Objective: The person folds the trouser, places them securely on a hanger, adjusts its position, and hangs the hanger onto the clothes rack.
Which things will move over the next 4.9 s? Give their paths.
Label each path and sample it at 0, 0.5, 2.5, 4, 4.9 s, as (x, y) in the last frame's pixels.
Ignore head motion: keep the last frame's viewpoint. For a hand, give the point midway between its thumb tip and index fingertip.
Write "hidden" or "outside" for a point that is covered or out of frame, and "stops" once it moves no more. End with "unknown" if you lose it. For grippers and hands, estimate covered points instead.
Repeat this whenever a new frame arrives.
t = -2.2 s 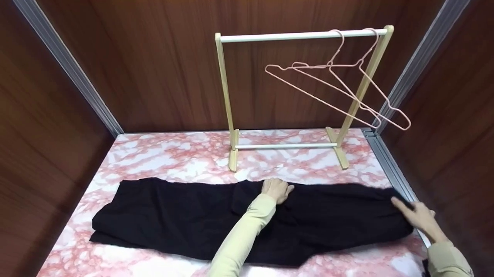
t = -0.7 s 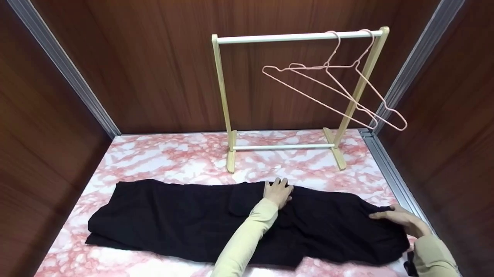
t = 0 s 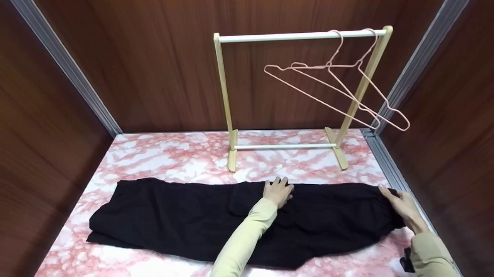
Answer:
black trousers: (250, 221) (250, 221) (253, 223) (261, 216) (264, 213)
left hand: (293, 190) (293, 189) (259, 193) (274, 208) (205, 176)
right hand: (380, 190) (371, 192) (387, 190) (324, 200) unknown

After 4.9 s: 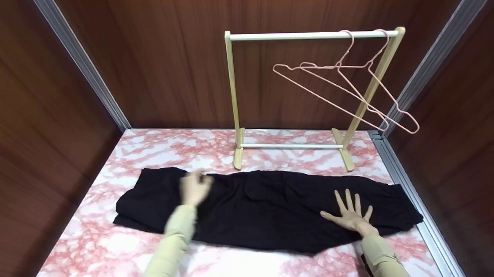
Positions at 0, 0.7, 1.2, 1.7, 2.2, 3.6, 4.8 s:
left hand: (211, 173) (131, 199) (107, 199) (131, 197) (178, 177) (183, 176) unknown

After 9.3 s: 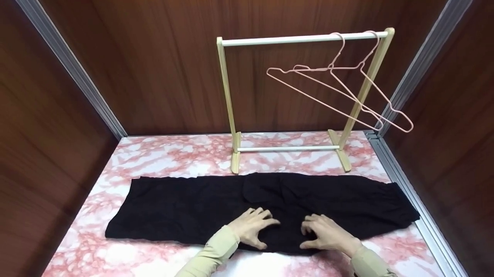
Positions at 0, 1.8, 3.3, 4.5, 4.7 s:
left hand: (277, 234) (307, 238) (286, 238) (237, 225) (237, 219)
right hand: (305, 238) (414, 199) (388, 199) (349, 210) (349, 209)

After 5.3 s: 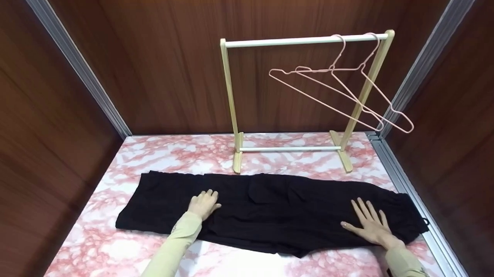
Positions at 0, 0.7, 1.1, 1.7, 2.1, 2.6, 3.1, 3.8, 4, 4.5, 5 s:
left hand: (222, 198) (220, 189) (222, 193) (189, 188) (146, 199) (132, 211) (129, 214) (133, 209) (137, 204) (142, 196) (135, 193)

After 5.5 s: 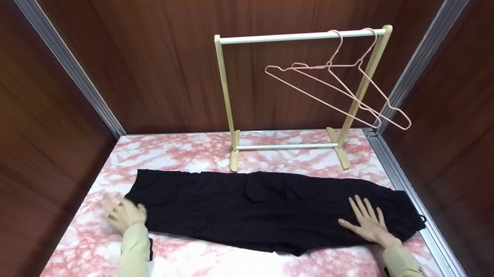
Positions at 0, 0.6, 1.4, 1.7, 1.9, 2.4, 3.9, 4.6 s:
left hand: (136, 197) (204, 191) (202, 202) stops
right hand: (348, 206) (351, 203) (412, 209) (417, 199) (419, 192) (395, 191) unknown

